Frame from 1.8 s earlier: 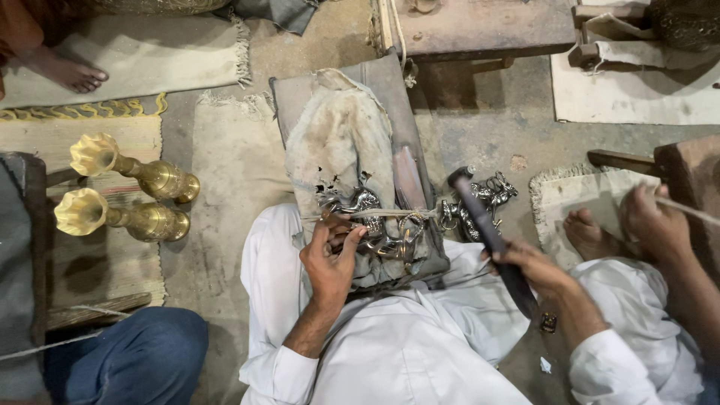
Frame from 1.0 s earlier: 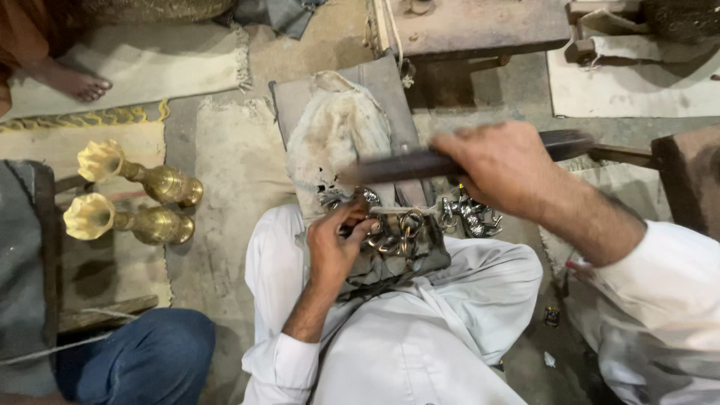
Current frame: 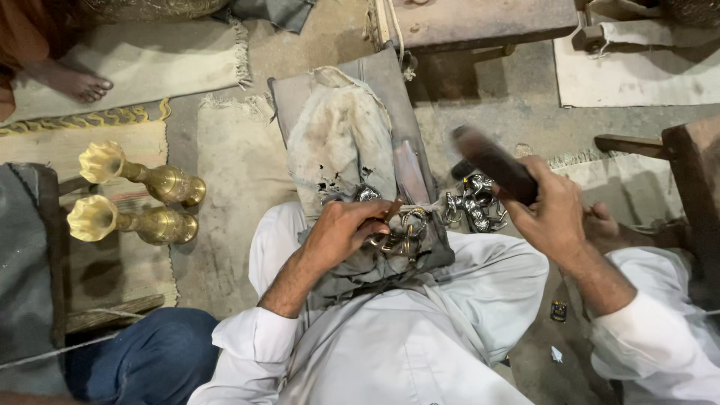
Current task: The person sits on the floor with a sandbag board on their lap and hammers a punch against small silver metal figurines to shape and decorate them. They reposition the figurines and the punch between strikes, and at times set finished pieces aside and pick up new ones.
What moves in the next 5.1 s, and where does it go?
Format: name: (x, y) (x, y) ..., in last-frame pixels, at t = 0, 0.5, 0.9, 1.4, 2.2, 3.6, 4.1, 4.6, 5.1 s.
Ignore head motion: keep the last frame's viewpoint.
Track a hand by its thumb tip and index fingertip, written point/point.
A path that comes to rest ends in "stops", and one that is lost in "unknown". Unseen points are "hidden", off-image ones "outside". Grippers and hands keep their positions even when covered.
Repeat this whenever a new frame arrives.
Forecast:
long dark wooden mallet stick: (515, 180) (486, 207) (492, 219) (498, 222) (452, 192) (503, 208) (481, 201) (480, 162) (511, 188)
small brown punch: (390, 213) (378, 188) (407, 216) (414, 221) (353, 220) (407, 216) (354, 222) (359, 215) (394, 206)
left hand: (386, 229)/(392, 205) (385, 217)/(381, 195) (395, 234)/(410, 211) (395, 233)/(408, 216) (371, 226)/(357, 217) (395, 232)/(403, 211) (373, 227)/(362, 219) (377, 224)/(365, 210) (391, 224)/(390, 200)
right hand: (501, 192)/(511, 168) (484, 233)/(493, 210) (480, 229)/(495, 208) (499, 238)/(498, 206) (457, 193)/(449, 169) (506, 222)/(501, 191) (483, 218)/(470, 181) (466, 169)/(442, 151) (507, 204)/(493, 169)

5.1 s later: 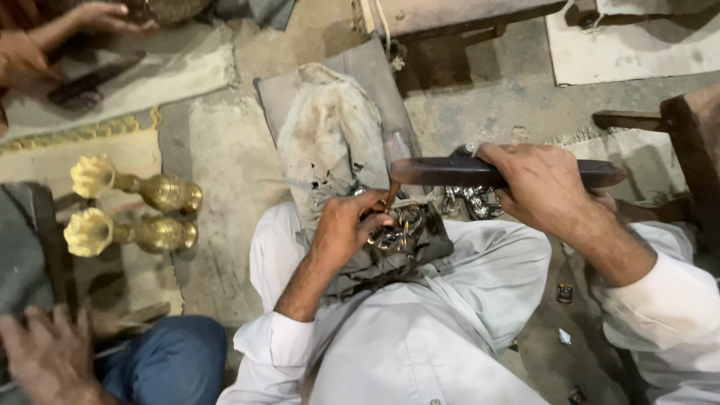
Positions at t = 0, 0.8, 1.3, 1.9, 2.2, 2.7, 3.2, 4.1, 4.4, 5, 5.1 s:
long dark wooden mallet stick: (507, 173) (507, 180) (471, 187) (469, 139) (496, 161) (512, 188) (486, 200) (467, 165) (437, 160) (493, 165) (501, 182)
small brown punch: (390, 199) (405, 203) (352, 225) (363, 204) (384, 199) (405, 201) (348, 213) (352, 229) (346, 229) (382, 213) (388, 215)
left hand: (389, 218)/(386, 194) (398, 224)/(401, 200) (373, 224)/(359, 217) (379, 219)/(364, 203) (388, 218)/(381, 196) (401, 224)/(404, 198) (369, 228)/(356, 214) (370, 233)/(356, 222) (370, 232)/(353, 227) (387, 231)/(381, 204) (388, 231)/(387, 205)
right hand: (505, 189)/(488, 155) (499, 196)/(508, 171) (470, 201)/(455, 167) (459, 153)/(447, 138) (488, 176)/(467, 146) (512, 201)/(498, 164) (482, 226)/(487, 200) (455, 171)/(427, 158) (433, 163)/(412, 147) (490, 186)/(474, 153) (497, 199)/(475, 164)

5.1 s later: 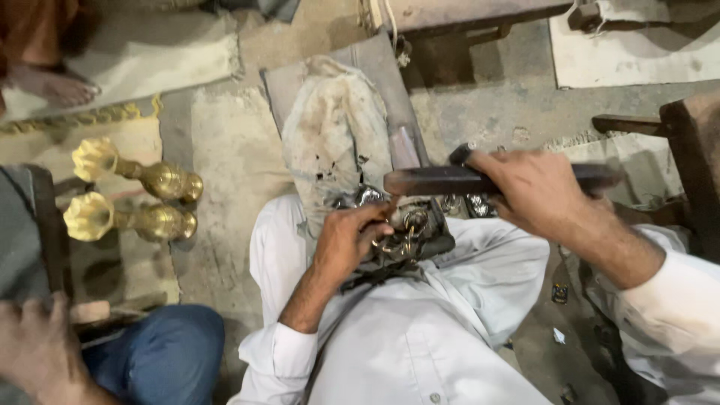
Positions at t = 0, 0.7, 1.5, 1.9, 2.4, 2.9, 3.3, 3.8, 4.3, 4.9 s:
long dark wooden mallet stick: (503, 180) (506, 240) (418, 152) (430, 155) (461, 134) (506, 166) (509, 210) (493, 200) (448, 152) (489, 140)
small brown punch: (389, 209) (396, 230) (350, 230) (345, 231) (362, 214) (397, 207) (412, 220) (352, 228) (350, 236) (364, 224)
left hand: (389, 226)/(388, 200) (378, 230)/(388, 210) (372, 231)/(355, 225) (372, 231)/(352, 223) (381, 226)/(369, 212) (396, 225)/(395, 205) (401, 238)/(412, 219) (373, 232)/(358, 223) (373, 233)/(357, 230) (379, 229)/(370, 218)
right hand: (497, 197)/(478, 162) (501, 252)/(488, 219) (429, 165)/(405, 136) (422, 163)/(402, 141) (450, 136)/(423, 128) (508, 186)/(496, 149) (514, 225)/(505, 190) (490, 217)/(472, 182) (421, 161)/(407, 148) (457, 154)/(436, 137)

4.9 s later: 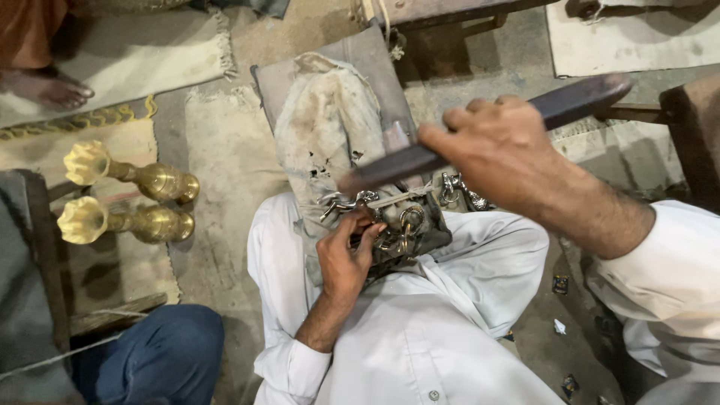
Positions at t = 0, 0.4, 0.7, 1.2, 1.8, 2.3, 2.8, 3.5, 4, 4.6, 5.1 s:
long dark wooden mallet stick: (484, 133) (485, 175) (436, 209) (442, 190) (448, 180) (474, 163) (485, 146) (513, 176) (489, 171) (469, 128) (453, 126)
small brown punch: (361, 220) (324, 219) (321, 206) (319, 191) (362, 214) (360, 229) (364, 219) (404, 201) (361, 206) (354, 201) (365, 200)
silver animal figurine with ring ornament: (372, 215) (372, 215) (372, 215) (368, 204) stops
left hand: (376, 225)/(367, 214) (351, 223)/(338, 212) (348, 207)/(332, 198) (347, 201)/(332, 187) (376, 218)/(366, 209) (377, 222)/(368, 216) (376, 218)/(369, 208) (397, 220)/(402, 195) (379, 217)/(365, 207) (378, 214)/(362, 212) (381, 214)/(367, 202)
right hand: (452, 147)/(431, 131) (484, 195)/(462, 162) (419, 228)/(426, 212) (425, 211)/(422, 190) (444, 195)/(436, 159) (455, 168)/(434, 151) (456, 148)/(428, 138) (512, 191)/(502, 156) (485, 188)/(468, 153) (446, 140)/(421, 130) (447, 141)/(423, 119)

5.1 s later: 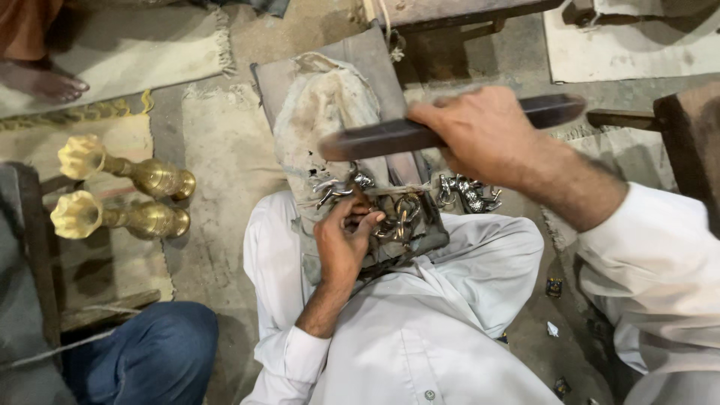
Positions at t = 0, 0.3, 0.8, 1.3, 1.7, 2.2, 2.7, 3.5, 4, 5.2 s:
long dark wooden mallet stick: (452, 128) (492, 140) (501, 140) (521, 192) (532, 224) (490, 196) (442, 147) (520, 187) (532, 214) (486, 169)
small brown punch: (362, 200) (375, 192) (385, 199) (404, 211) (415, 227) (366, 212) (358, 218) (403, 207) (417, 225) (386, 221)
left hand: (378, 214)/(364, 203) (385, 214)/(374, 197) (391, 220)/(385, 199) (398, 228)/(405, 206) (390, 239)/(418, 218) (382, 226)/(368, 214) (382, 225)/(365, 219) (402, 229)/(402, 203) (405, 242)/(416, 220) (391, 237)/(386, 220)
right hand: (445, 143)/(422, 121) (478, 153)/(452, 133) (488, 164)/(495, 133) (518, 204)/(501, 170) (516, 227)/(520, 206) (489, 210)/(474, 174) (444, 159)/(425, 127) (516, 204)/(501, 167) (522, 227)/(525, 193) (482, 182)/(464, 155)

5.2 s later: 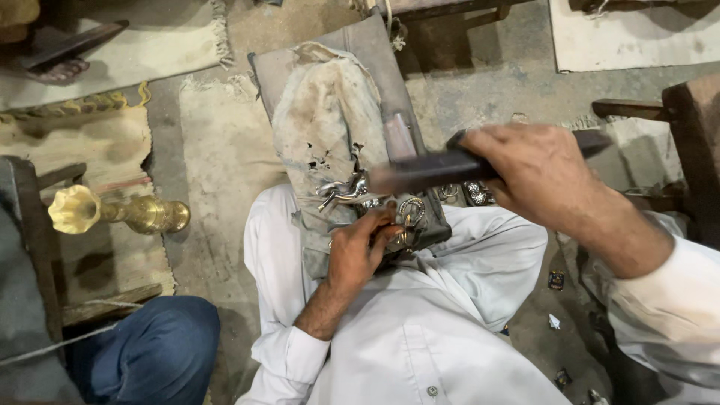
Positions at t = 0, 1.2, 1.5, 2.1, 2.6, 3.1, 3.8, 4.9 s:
long dark wooden mallet stick: (489, 161) (506, 203) (524, 213) (507, 247) (502, 253) (458, 209) (509, 161) (504, 214)
small brown punch: (387, 214) (404, 212) (408, 227) (429, 239) (364, 188) (360, 224) (385, 198) (418, 214)
left hand: (392, 231)/(387, 213) (402, 231)/(399, 209) (407, 237)/(412, 215) (413, 247)/(433, 228) (380, 220)/(372, 198) (378, 227)/(365, 218) (392, 218)/(383, 197) (408, 229)/(413, 208)
right hand: (485, 174)/(467, 147) (504, 215)/(495, 180) (523, 226)/(510, 193) (512, 255)/(515, 240) (480, 262)/(486, 250) (460, 223)/(456, 191) (499, 173)/(469, 142) (509, 238)/(513, 206)

